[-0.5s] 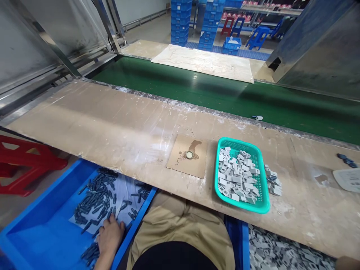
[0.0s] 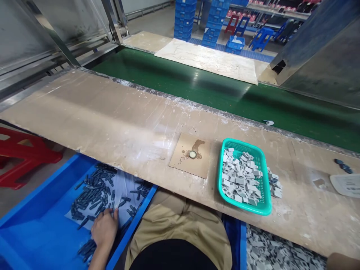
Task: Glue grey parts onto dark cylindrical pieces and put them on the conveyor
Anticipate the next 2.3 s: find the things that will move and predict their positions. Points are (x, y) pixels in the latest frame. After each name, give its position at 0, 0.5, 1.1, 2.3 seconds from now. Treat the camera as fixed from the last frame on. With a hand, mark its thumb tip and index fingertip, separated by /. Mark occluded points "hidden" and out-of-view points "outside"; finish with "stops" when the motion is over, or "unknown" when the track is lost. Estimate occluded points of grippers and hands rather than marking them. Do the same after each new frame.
dark cylindrical piece: hidden (108, 210) (106, 209) (165, 181)
small grey plastic part: hidden hidden (237, 160) (194, 162)
left hand: (115, 209)/(111, 212) (112, 205)/(109, 209) (113, 204)/(110, 205) (164, 184)/(166, 183)

